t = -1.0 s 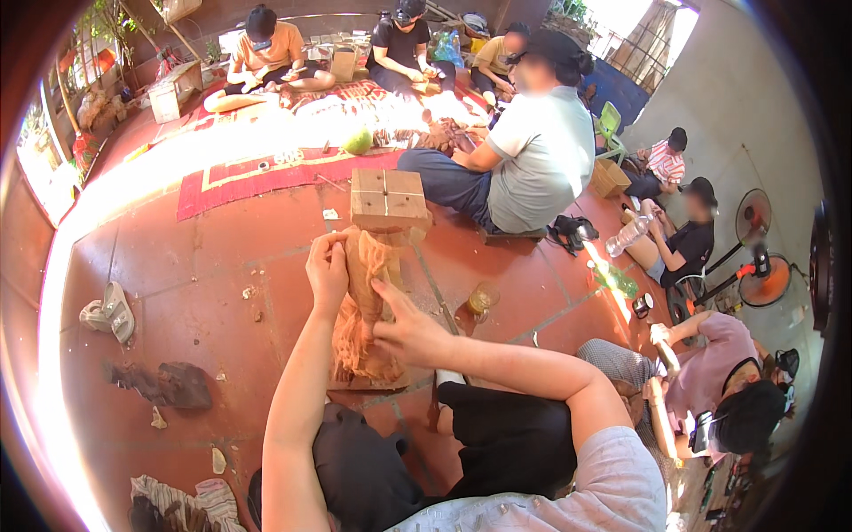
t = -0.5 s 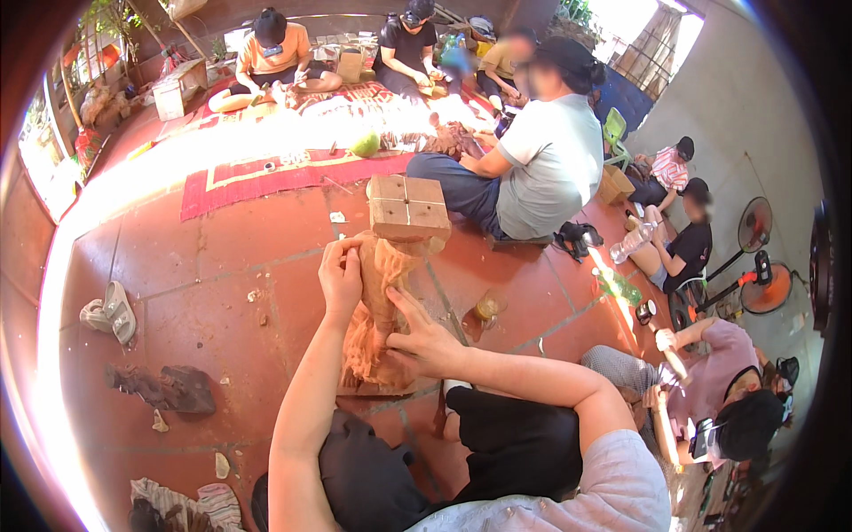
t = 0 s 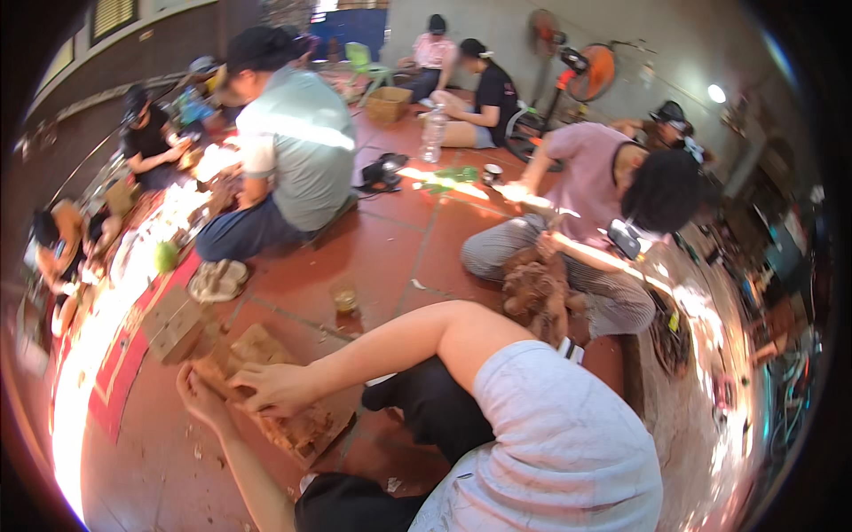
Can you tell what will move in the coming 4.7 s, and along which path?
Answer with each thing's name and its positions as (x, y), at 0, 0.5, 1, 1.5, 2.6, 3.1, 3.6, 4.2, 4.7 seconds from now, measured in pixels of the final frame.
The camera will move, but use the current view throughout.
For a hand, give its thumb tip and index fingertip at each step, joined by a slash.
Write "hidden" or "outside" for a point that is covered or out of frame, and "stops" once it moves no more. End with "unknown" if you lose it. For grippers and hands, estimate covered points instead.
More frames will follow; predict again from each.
left hand: (192, 371)/(189, 362) (184, 369)/(184, 358) (184, 359)/(186, 349) (184, 362)/(187, 354) (180, 374)/(169, 367) (190, 367)/(190, 359) stops
right hand: (268, 417)/(261, 413) (250, 412)/(248, 405) (238, 403)/(236, 393) (253, 412)/(248, 401) (252, 417)/(250, 410) (264, 416)/(255, 410) (267, 423)/(263, 415) (256, 423)/(258, 418) (268, 417)/(266, 412)

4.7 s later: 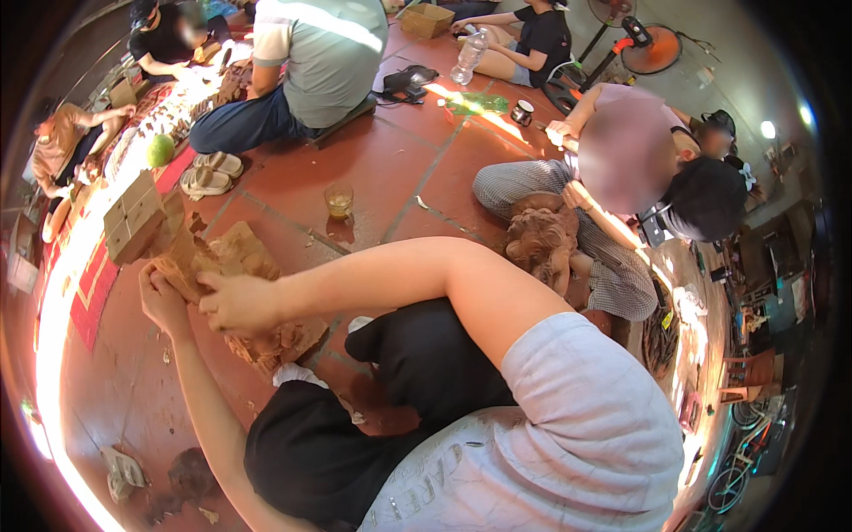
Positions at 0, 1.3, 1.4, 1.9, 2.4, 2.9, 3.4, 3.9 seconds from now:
flat dark metal carving blade: hidden (250, 315) (237, 281) (250, 317) (242, 296) (239, 316) (244, 311) (180, 357)
left hand: (153, 274)/(155, 263) (159, 269)/(162, 259) (159, 270)/(161, 260) (158, 268)/(160, 258) (158, 267)/(161, 258) (158, 269)/(160, 262) (228, 319)/(224, 303) (171, 359)/(169, 349)
right hand: (227, 330)/(227, 325) (239, 316)/(236, 308) (234, 310)/(231, 300) (238, 321)/(235, 312) (234, 315)/(227, 309) (228, 322)/(228, 313) (255, 343)/(253, 338) (347, 229)/(351, 227)

